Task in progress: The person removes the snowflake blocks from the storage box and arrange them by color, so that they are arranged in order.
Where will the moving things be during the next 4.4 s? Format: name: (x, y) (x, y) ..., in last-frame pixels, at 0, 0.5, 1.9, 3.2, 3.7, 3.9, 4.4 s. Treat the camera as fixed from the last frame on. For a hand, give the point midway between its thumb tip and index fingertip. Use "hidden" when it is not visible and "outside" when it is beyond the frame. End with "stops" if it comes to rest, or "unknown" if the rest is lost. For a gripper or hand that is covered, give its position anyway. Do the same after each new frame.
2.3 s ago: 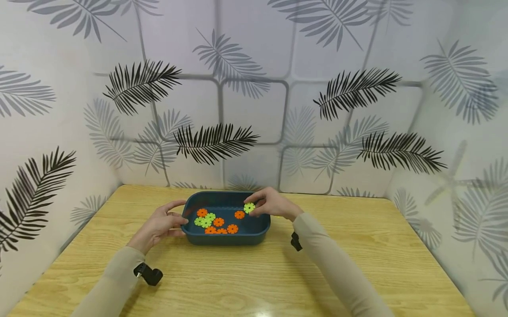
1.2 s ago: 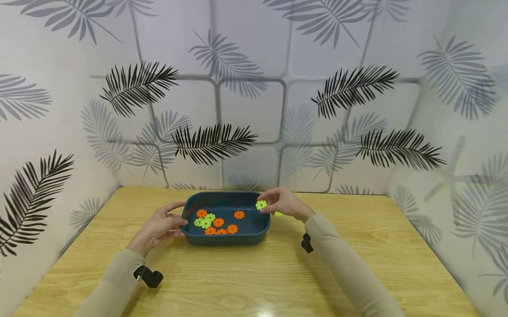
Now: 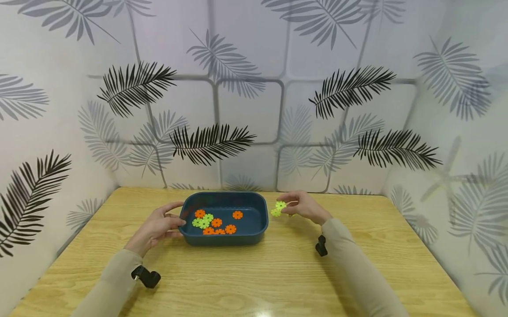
lime green snowflake block: (280, 206) (292, 208) (304, 213) stops
right hand: (280, 202) (290, 204) (301, 209) (290, 204) (271, 208) (265, 208) (247, 205)

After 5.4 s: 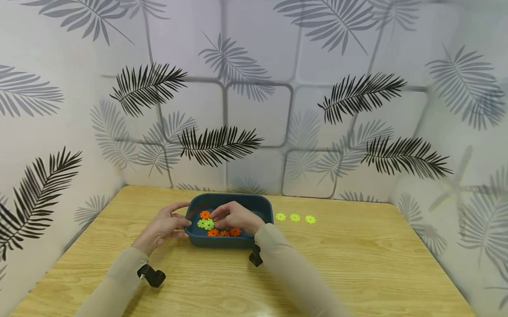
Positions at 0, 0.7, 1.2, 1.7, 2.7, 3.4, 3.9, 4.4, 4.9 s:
lime green snowflake block: (209, 225) (209, 225) (213, 227) (215, 226) (213, 221) (218, 219) (229, 215) (239, 210) (244, 209)
right hand: (218, 217) (213, 220) (217, 223) (215, 224) (215, 215) (221, 216) (232, 211) (240, 205) (245, 205)

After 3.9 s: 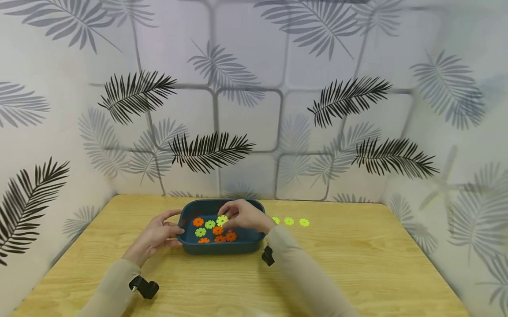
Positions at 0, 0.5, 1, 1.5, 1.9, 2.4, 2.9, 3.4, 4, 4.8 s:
lime green snowflake block: (222, 220) (232, 215) (237, 214) (245, 212) (254, 210) (264, 210) (276, 209) (283, 212) (296, 215) (313, 214)
right hand: (225, 216) (233, 210) (238, 210) (245, 209) (253, 207) (262, 207) (273, 206) (280, 209) (293, 210) (308, 208)

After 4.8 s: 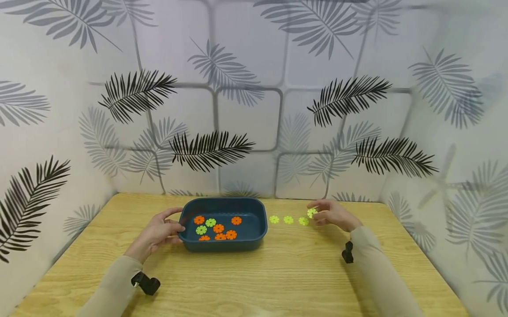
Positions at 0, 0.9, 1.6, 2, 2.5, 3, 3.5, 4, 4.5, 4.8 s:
lime green snowflake block: (312, 213) (317, 221) stops
right hand: (307, 207) (313, 216) (313, 217) (313, 215) (303, 210) (292, 211) (270, 210) (251, 212) (228, 215) (218, 218)

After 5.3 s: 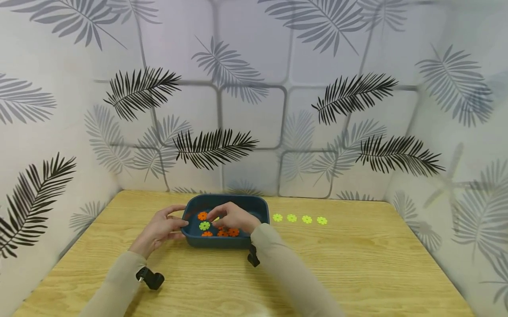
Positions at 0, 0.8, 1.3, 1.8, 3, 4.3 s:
lime green snowflake block: (205, 225) (206, 226) (212, 228) (215, 229) (219, 219) (236, 213)
right hand: (215, 217) (216, 221) (215, 223) (216, 225) (218, 214) (238, 209)

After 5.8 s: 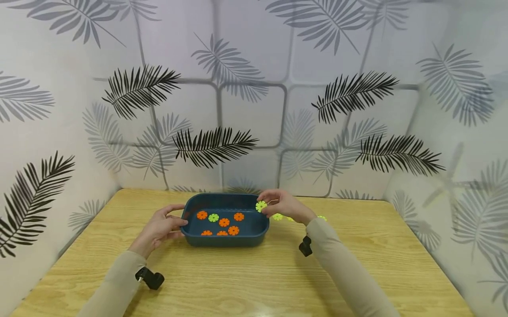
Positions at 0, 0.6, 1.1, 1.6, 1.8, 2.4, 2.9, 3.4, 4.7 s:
lime green snowflake block: (261, 206) (273, 208) (284, 211) (294, 213) (298, 215) (312, 213) (323, 214) (330, 217) (336, 220)
right hand: (260, 203) (273, 204) (281, 207) (291, 210) (296, 210) (308, 209) (319, 208) (325, 212) (330, 215)

